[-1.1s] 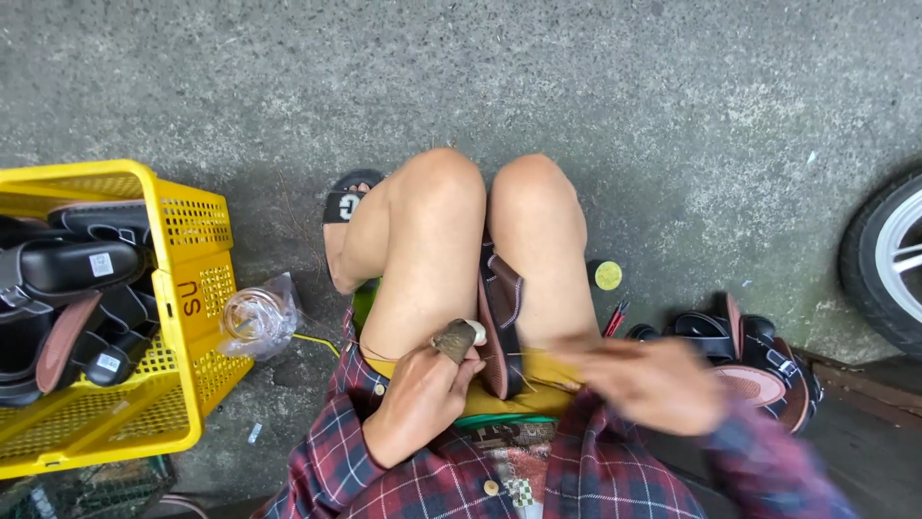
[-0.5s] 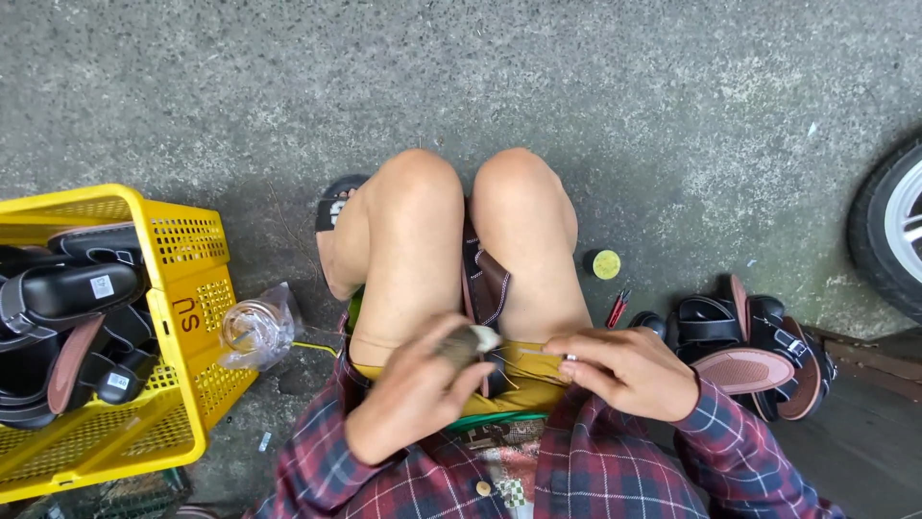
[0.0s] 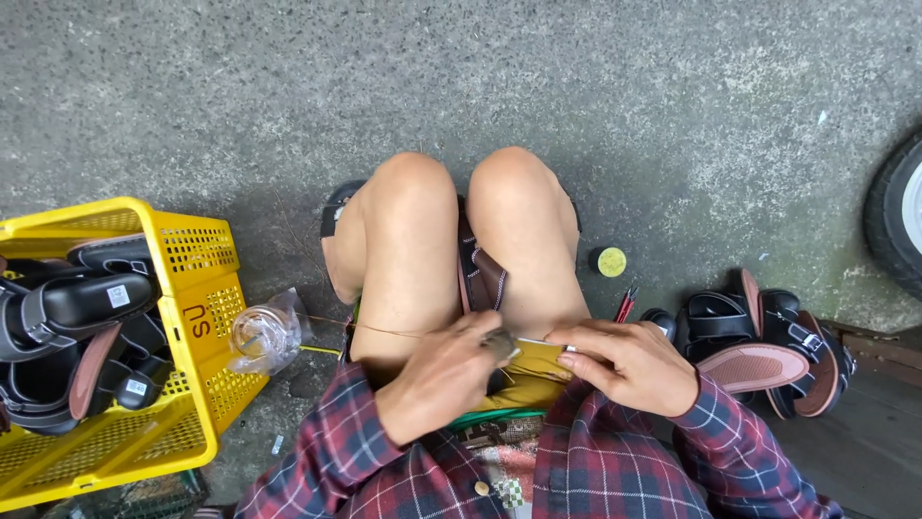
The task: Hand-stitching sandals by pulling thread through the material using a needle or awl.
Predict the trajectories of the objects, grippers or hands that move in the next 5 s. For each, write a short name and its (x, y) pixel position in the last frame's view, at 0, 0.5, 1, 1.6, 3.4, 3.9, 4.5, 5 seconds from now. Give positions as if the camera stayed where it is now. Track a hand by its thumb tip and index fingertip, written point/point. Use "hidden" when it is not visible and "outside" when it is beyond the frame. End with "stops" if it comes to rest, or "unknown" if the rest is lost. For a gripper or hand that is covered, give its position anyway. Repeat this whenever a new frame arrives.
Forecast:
wooden-handled awl: (569, 347) (521, 363) (538, 375) (533, 362) (612, 290) stops
red thread snips: (625, 306) (625, 306) (625, 306) (625, 306) (629, 302) (647, 298) (604, 363) (558, 366)
brown stitching thread: (403, 333) (379, 341) (380, 350) (492, 357) hidden (410, 324) (384, 337) (376, 340)
left hand: (476, 364)/(502, 359) (469, 391)/(462, 381) (479, 394)/(477, 369) (434, 328)/(447, 353) unknown
right hand: (567, 360)/(548, 339) (535, 372)/(520, 356) (507, 379)/(507, 369) (505, 361)/(508, 350) (625, 307)/(629, 305) (637, 297)/(654, 292) (556, 372)/(543, 334) (517, 363)/(507, 338)

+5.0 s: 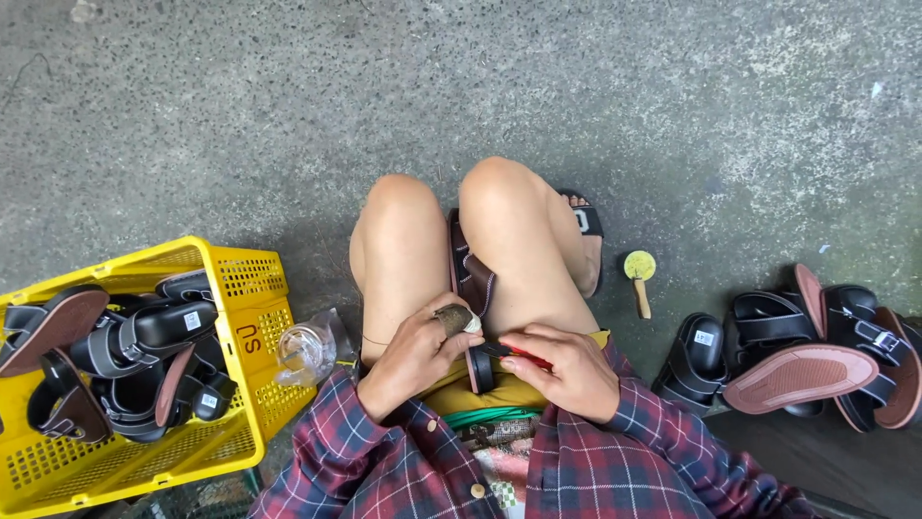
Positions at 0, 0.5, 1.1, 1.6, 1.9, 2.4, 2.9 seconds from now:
red thread snips: (524, 356) (510, 357) (519, 328) (522, 316) (521, 311) (519, 314) (464, 357)
left hand: (481, 339)/(471, 335) (482, 340)/(463, 337) (458, 375)/(468, 377) (479, 387)/(446, 378) (482, 383)/(425, 380) (484, 376)/(446, 377) (463, 372)/(468, 380)
right hand: (505, 360)/(496, 337) (494, 360)/(486, 344) (507, 338)/(502, 314) (513, 334)/(506, 308) (511, 332)/(506, 308) (510, 333)/(504, 310) (494, 360)/(493, 337)

